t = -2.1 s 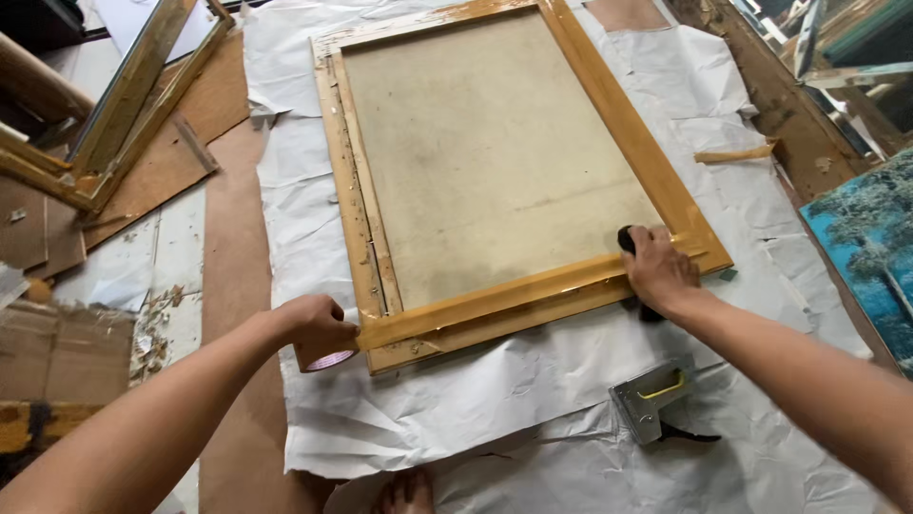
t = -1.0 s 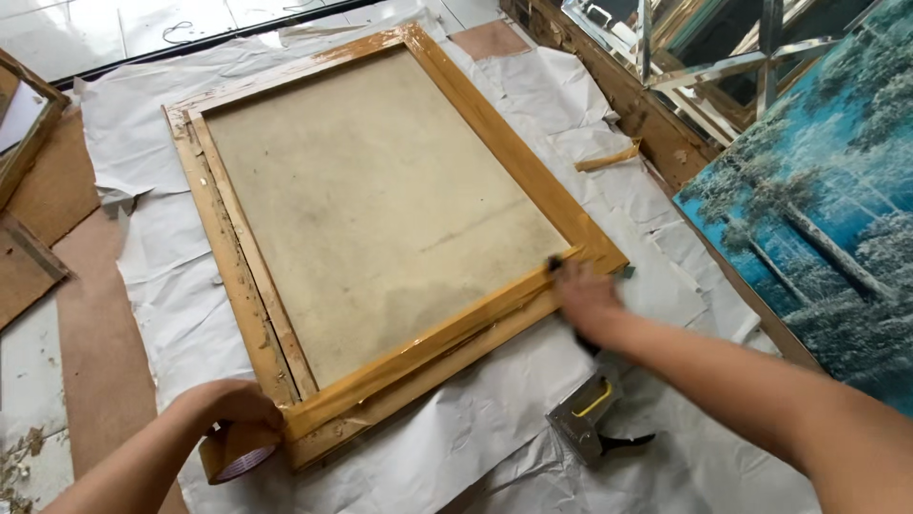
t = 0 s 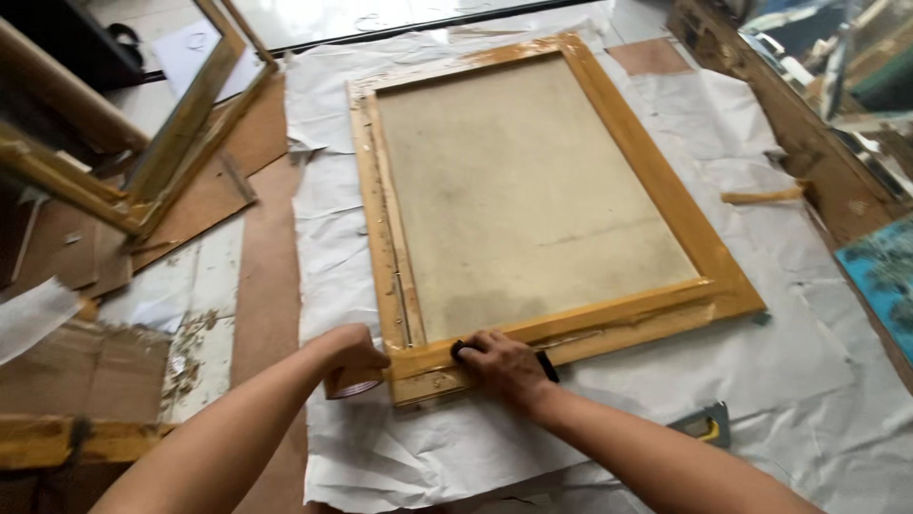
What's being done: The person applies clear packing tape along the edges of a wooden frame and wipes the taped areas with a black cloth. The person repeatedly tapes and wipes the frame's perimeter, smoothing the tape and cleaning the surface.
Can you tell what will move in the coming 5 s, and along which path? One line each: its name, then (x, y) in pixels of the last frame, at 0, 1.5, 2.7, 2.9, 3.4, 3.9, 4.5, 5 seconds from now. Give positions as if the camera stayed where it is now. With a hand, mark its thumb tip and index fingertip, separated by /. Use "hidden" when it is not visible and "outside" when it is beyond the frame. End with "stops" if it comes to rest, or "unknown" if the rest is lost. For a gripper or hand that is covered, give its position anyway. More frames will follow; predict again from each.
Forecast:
black cloth: (506, 360) (428, 379) (731, 326) (724, 366) (679, 396) stops
small metal cutter blade: (760, 318) (760, 318) hidden hidden (767, 308) (611, 318) (392, 333) (381, 345)
left hand: (392, 366)/(361, 359) (379, 360)/(365, 351) (478, 328)/(468, 298) (505, 350)/(497, 322) (644, 336)/(661, 286) (534, 319)/(537, 282) (365, 349)/(355, 362) (371, 342)/(358, 357)
right hand: (466, 359)/(461, 356) (392, 390)/(394, 381) (721, 303)/(722, 278) (688, 314)/(707, 316) (767, 310)/(776, 300) (763, 277)/(766, 285) (397, 339)/(397, 329) (396, 354)/(393, 347)

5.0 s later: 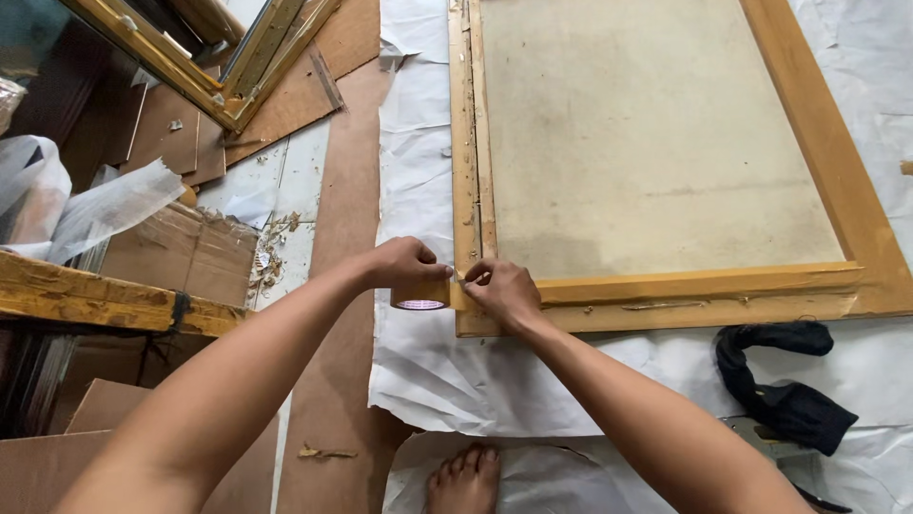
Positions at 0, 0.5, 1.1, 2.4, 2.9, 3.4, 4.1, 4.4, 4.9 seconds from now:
roll of brown packing tape: (419, 294) (421, 292) (384, 290) (686, 207) (743, 238) (480, 281) (416, 301) stops
small metal cutter blade: (459, 277) (457, 280) hidden (470, 405) stops
left hand: (443, 271)/(428, 284) (448, 271)/(428, 281) (417, 281)/(391, 287) (689, 192)/(645, 211) (734, 270)/(695, 238) (492, 298)/(467, 262) (425, 302)/(408, 297) (431, 238)/(408, 230) (460, 66)/(454, 43)
right hand: (469, 287)/(467, 280) (464, 290)/(462, 285) (483, 306)/(484, 300) (739, 202)/(733, 195) (792, 252)/(745, 235) outside outside outside outside

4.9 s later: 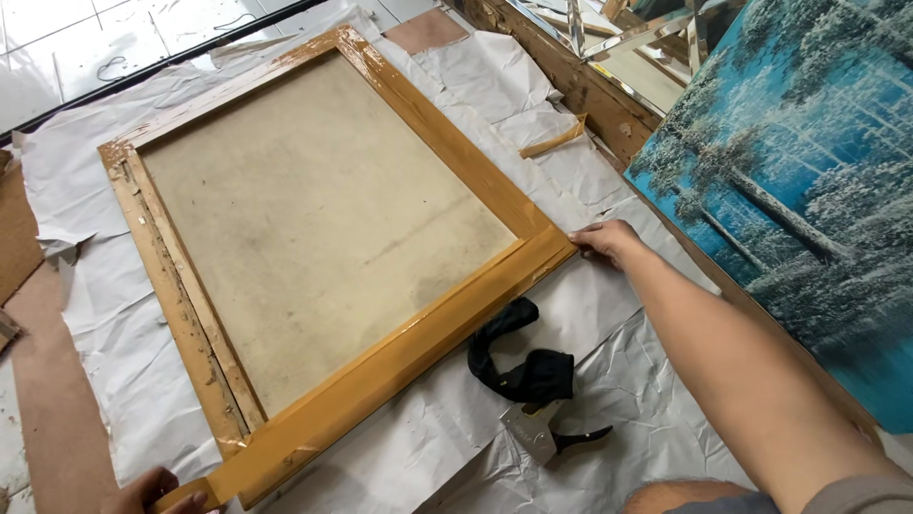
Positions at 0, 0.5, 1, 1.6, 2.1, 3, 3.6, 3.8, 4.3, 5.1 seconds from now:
roll of brown packing tape: (183, 498) (176, 507) outside outside outside hidden hidden hidden hidden hidden
small metal cutter blade: outside outside outside hidden hidden hidden (572, 227) (567, 240) (570, 244) (585, 268)
left hand: (105, 246)/(86, 228) (140, 275)/(124, 270) (213, 491)/(181, 509) (175, 474)/(160, 461) (337, 381)/(326, 349) (443, 396)/(437, 336) stops
right hand: (569, 239)/(574, 237) (568, 238)/(579, 232) (430, 281)/(423, 279) outside (374, 349)/(374, 339) (568, 244)/(583, 246) (575, 232)/(578, 210) (569, 239)/(571, 241) (571, 242)/(572, 242) (595, 241)/(607, 245)

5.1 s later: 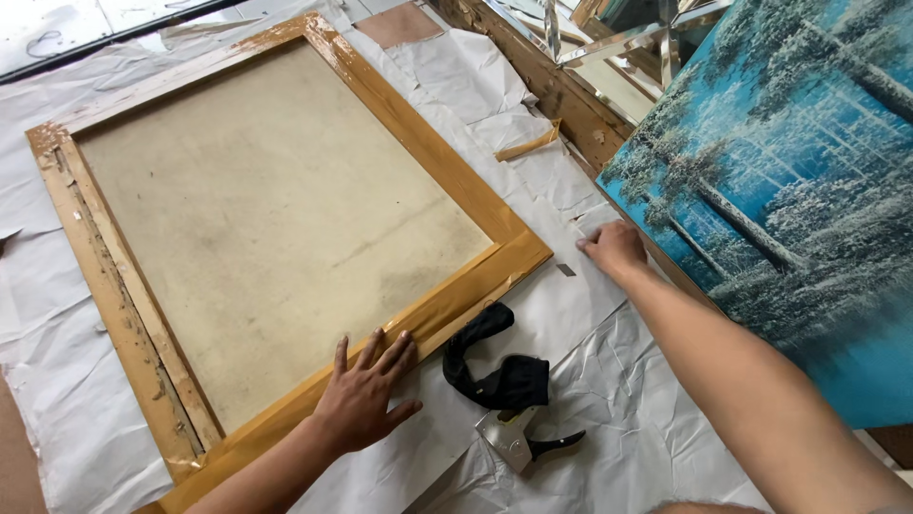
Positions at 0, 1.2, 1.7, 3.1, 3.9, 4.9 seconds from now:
black cloth: (496, 371) (513, 309) (516, 307) (454, 307) (527, 249) (178, 493)
left hand: (423, 404)/(415, 342) outside outside (326, 445)/(329, 392) (357, 447)/(345, 384) outside
right hand: (575, 243)/(586, 247) (506, 271)/(513, 257) (514, 266)/(511, 247) (472, 334)/(449, 300) (534, 277)/(528, 239) (217, 490)/(188, 490)

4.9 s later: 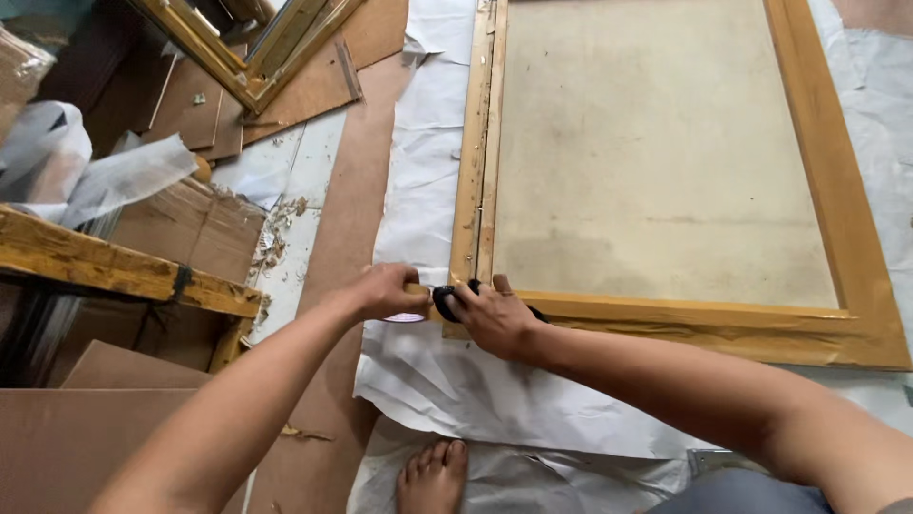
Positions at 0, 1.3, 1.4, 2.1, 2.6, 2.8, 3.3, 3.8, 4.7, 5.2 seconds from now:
black cloth: (459, 301) (581, 429) stops
small metal cutter blade: hidden (912, 394) (908, 385) outside outside (826, 324) (595, 234) (467, 282) (453, 288) hidden
left hand: (436, 302)/(419, 298) (734, 415)/(763, 384) (662, 427)/(677, 407) (503, 282)/(501, 273) (655, 374)/(663, 359) (588, 320)/(595, 305) (438, 291)/(424, 292) (446, 296)/(437, 294) (445, 288)/(435, 287) (442, 288)/(432, 287)
right hand: (475, 319)/(458, 304) (904, 396)/outside (898, 396)/(909, 392) (870, 230)/(860, 253) outside (901, 360)/outside (598, 233)/(601, 223) (469, 291)/(468, 284) (455, 295)/(457, 292) (456, 351)/(456, 347)

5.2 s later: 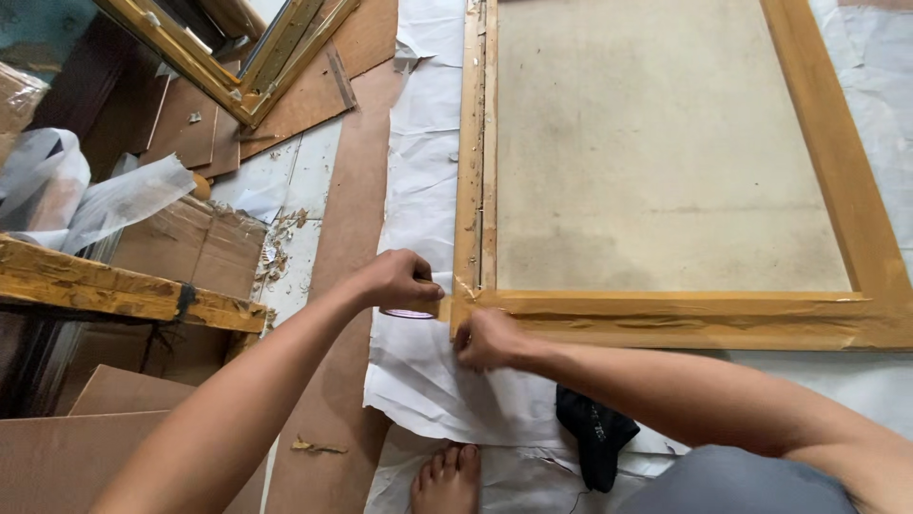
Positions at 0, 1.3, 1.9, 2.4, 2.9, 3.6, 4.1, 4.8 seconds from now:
roll of brown packing tape: (408, 303) (429, 301) (411, 318) (401, 312) (399, 315) (406, 331) (414, 334) (413, 335)
black cloth: (595, 433) (595, 433) (595, 433) (595, 433) (595, 433) (595, 433) (608, 454) (680, 312)
left hand: (441, 295)/(431, 293) (434, 322)/(449, 288) (419, 313)/(410, 317) (407, 316)/(398, 313) (383, 298)/(372, 299) (410, 324)/(404, 328) (431, 323)/(408, 325) (448, 328)/(425, 324)
right hand: (459, 357)/(458, 352) outside outside outside outside outside (634, 498)/(607, 433) (685, 332)/(675, 308)

